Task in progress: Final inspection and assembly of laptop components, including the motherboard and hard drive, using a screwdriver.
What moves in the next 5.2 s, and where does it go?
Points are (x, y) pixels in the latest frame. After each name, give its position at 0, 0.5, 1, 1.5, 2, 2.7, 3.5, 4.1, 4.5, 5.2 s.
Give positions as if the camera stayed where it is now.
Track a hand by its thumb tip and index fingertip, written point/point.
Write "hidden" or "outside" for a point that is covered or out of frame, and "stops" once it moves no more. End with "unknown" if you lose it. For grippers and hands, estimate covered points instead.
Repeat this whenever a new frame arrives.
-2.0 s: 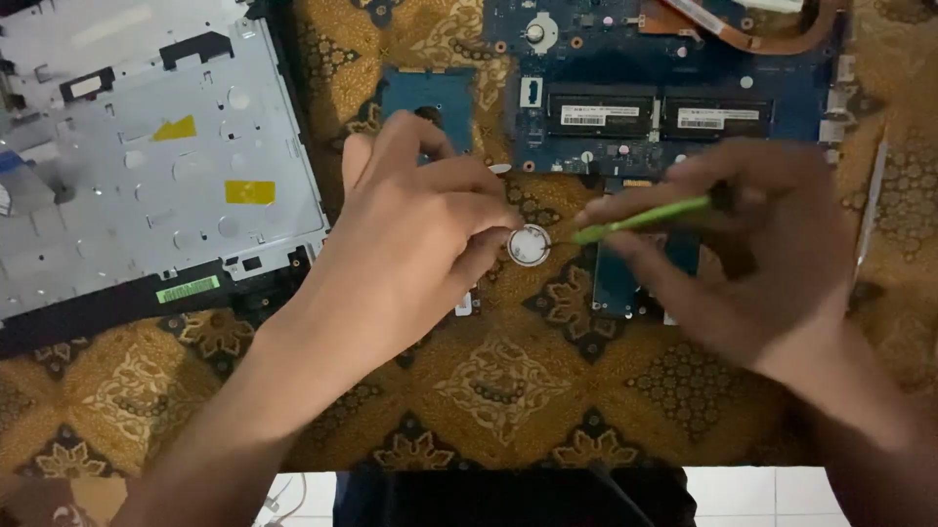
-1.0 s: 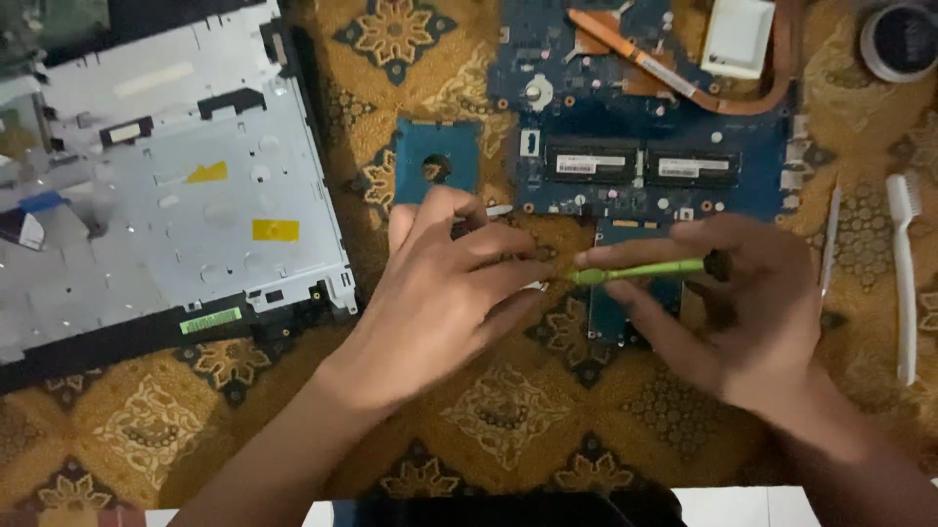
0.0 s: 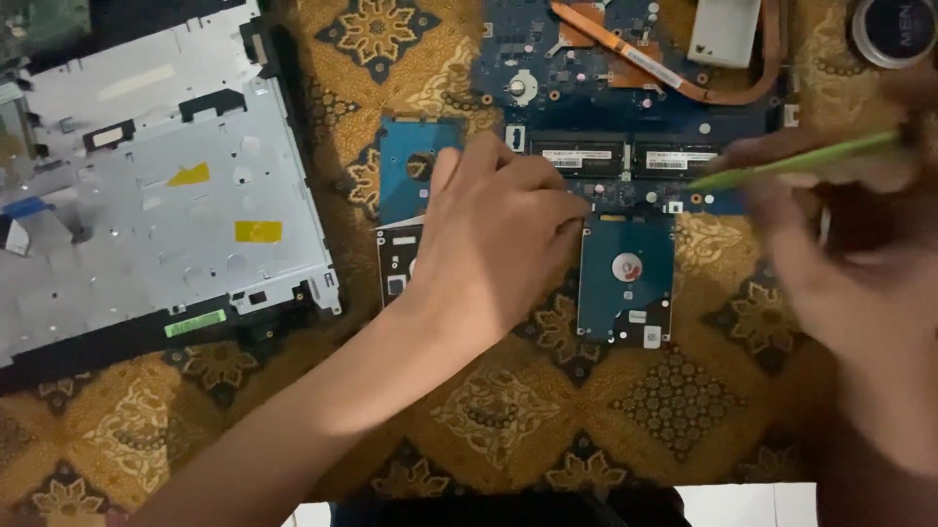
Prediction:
green precision screwdriver: (791, 162) (740, 175) (749, 174) (755, 174) (715, 200) (701, 215) (647, 232) (645, 227) (647, 224) (661, 208)
left hand: (573, 211)/(587, 205) (564, 254)/(563, 263) (569, 260)/(561, 287) (600, 252)/(589, 249) (604, 244)/(603, 226) (603, 241)/(598, 226) (568, 239)/(594, 218) (577, 254)/(574, 240) (576, 228)/(564, 233) (581, 222)/(560, 238)
right hand: (741, 184)/(751, 154) (692, 215)/(762, 123) (698, 209)/(769, 119) (710, 207)/(787, 114) (677, 227)/(745, 137) (663, 246)/(757, 169) (625, 258)/(622, 218) (622, 251)/(622, 210) (622, 247)/(632, 220) (646, 212)/(670, 216)

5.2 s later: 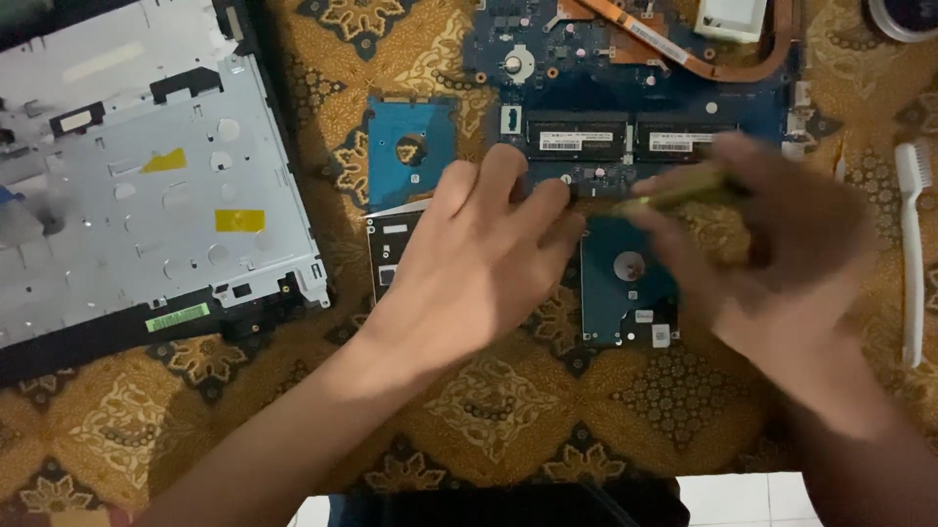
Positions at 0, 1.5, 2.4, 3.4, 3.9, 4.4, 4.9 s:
green precision screwdriver: (663, 195) (600, 256) (632, 217) (659, 233) (643, 273) (842, 190) (734, 199)
left hand: (578, 211)/(555, 228) (492, 273)/(475, 260) (523, 308)/(498, 272) (506, 293)/(489, 284) (505, 290)/(493, 284) (682, 219)/(686, 202) (689, 224)/(674, 219)
right hand: (647, 200)/(672, 203) (585, 277)/(613, 198) (619, 231)/(672, 143) (634, 245)/(648, 184) (624, 298)/(692, 228) (774, 207)/(825, 161) (738, 259)/(786, 169)

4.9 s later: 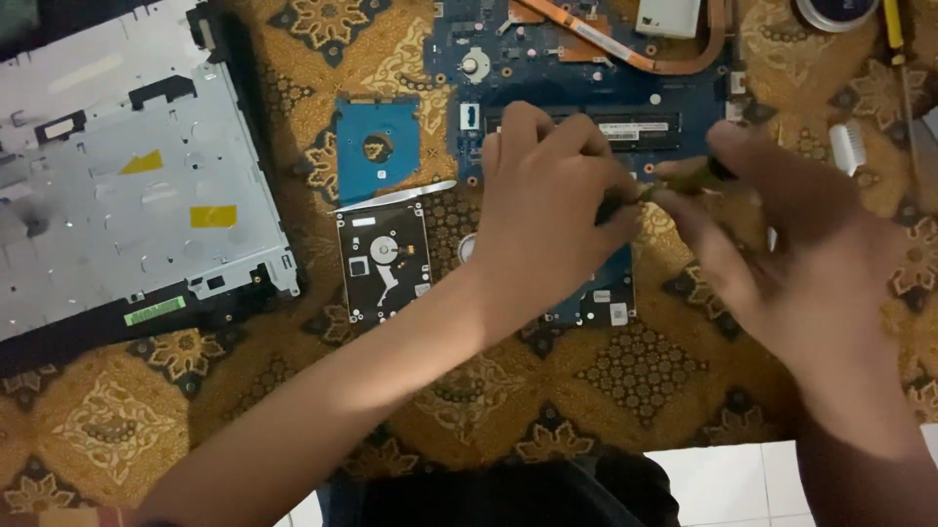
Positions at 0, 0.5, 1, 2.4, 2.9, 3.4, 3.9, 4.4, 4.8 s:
left hand: (640, 204)/(627, 200) (605, 190)/(627, 190) (572, 291)/(585, 249) (565, 331)/(559, 208) (567, 334)/(564, 216) stops
right hand: (690, 236)/(725, 149) (681, 235)/(709, 147) (681, 202)/(680, 159) (650, 186)/(668, 190) (662, 203)/(674, 183) (669, 191)/(666, 183) (661, 209)/(673, 181) (667, 204)/(702, 99) (655, 209)/(666, 187)

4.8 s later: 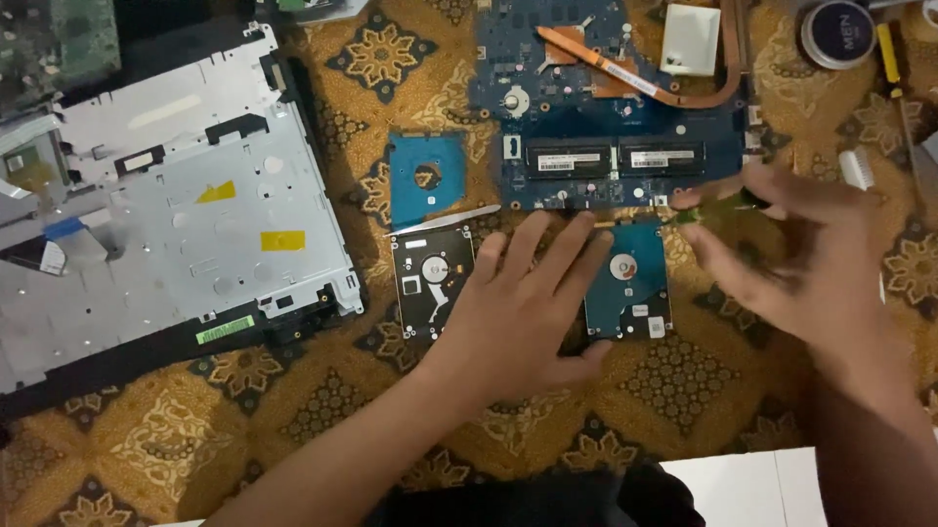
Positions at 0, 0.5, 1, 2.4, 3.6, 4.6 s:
green precision screwdriver: (712, 209) (718, 214) (713, 212) (712, 223) (696, 235) (705, 236)
left hand: (610, 349)/(604, 242) (610, 349)/(603, 242) (611, 350)/(603, 242) (610, 348)/(616, 264) (613, 353)/(621, 259) (612, 354)/(623, 257)
right hand: (689, 230)/(699, 211) (687, 233)/(706, 193) (694, 235)/(706, 192) (692, 256)/(747, 163) (687, 263)/(714, 182) (692, 265)/(728, 186)

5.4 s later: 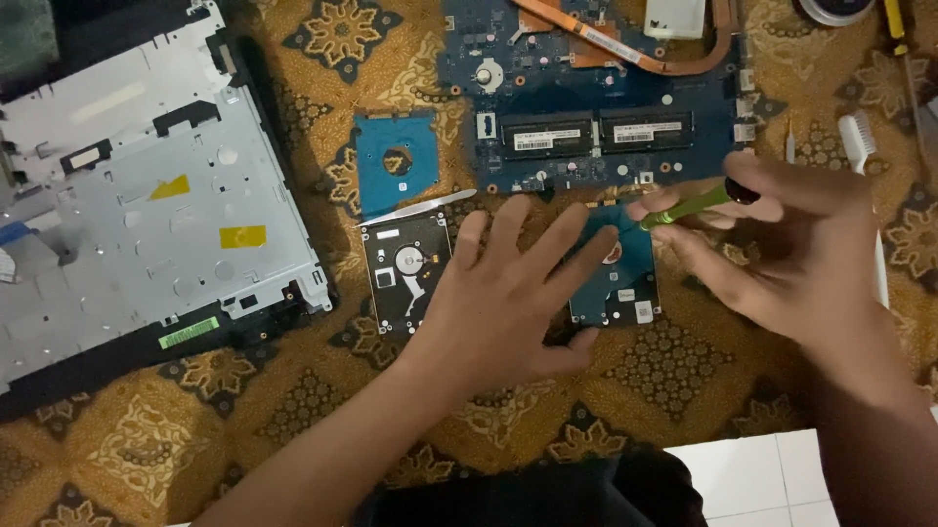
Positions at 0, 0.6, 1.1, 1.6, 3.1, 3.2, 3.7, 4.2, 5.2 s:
green precision screwdriver: (692, 206) (698, 205) (692, 207) (680, 217) (676, 214) (675, 212) (688, 194) (781, 164) (641, 183)
hard drive with blue circuit board: (611, 265) (613, 265) (610, 266) (610, 265) (611, 263) (610, 263) (608, 264) (601, 270) (536, 245)
left hand: (596, 337)/(604, 236) (596, 337)/(604, 236) (597, 335)/(601, 235) (596, 338)/(604, 237) (601, 340)/(579, 200) (601, 338)/(580, 201) (599, 340)/(573, 200) (593, 348)/(564, 201) (538, 335)/(484, 181)
right hand: (671, 242)/(702, 142) (676, 238)/(722, 144) (679, 245)/(719, 148) (654, 249)/(662, 206) (662, 234)/(661, 196) (647, 235)/(651, 208) (650, 224)/(687, 167) (759, 190)/(754, 165) (596, 228)/(587, 191)

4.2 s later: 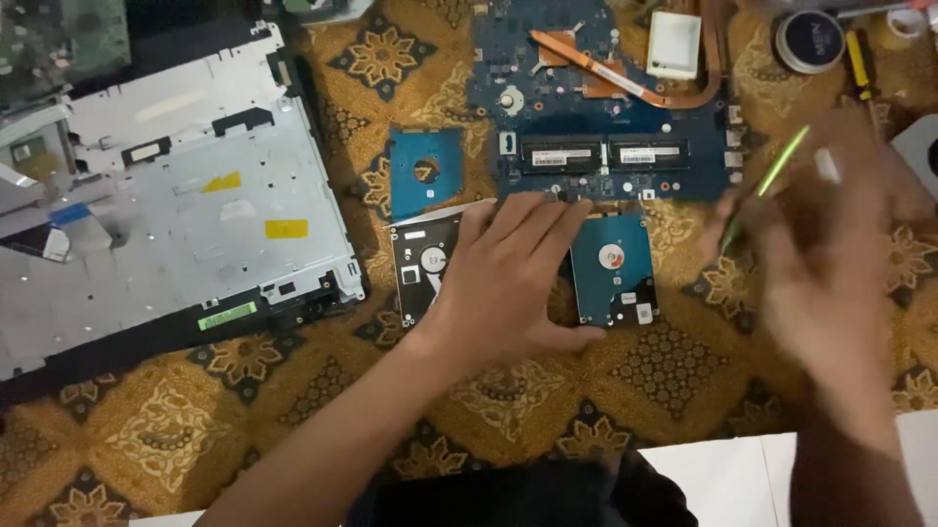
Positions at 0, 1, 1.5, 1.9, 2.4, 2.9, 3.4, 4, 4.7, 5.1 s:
green precision screwdriver: (768, 179) (649, 193) (640, 180) (550, 144) (498, 75) (441, 155) (405, 169) (411, 179) (410, 204) (413, 213)
hard drive with blue circuit board: (613, 269) (558, 242) (535, 207) (436, 189) (376, 200) (383, 218) (389, 221) (388, 220) (372, 218) (367, 224)
left hand: (604, 342)/(582, 206) (559, 321)/(519, 181) (520, 296)/(462, 136) (315, 199)/(375, 129) (322, 194)/(376, 169) (335, 217)/(396, 172) (377, 246)/(397, 181) (378, 245)/(390, 176) (370, 226)/(388, 172) (362, 221)/(385, 177)
right hand: (750, 201)/(746, 179) (610, 230)/(601, 200) (589, 210)/(603, 155) (504, 200)/(510, 131) (466, 140)/(450, 104) (430, 183)/(461, 66) (403, 192)/(407, 98) (409, 198)/(416, 111) (412, 222)/(408, 185) (417, 220)/(409, 200)

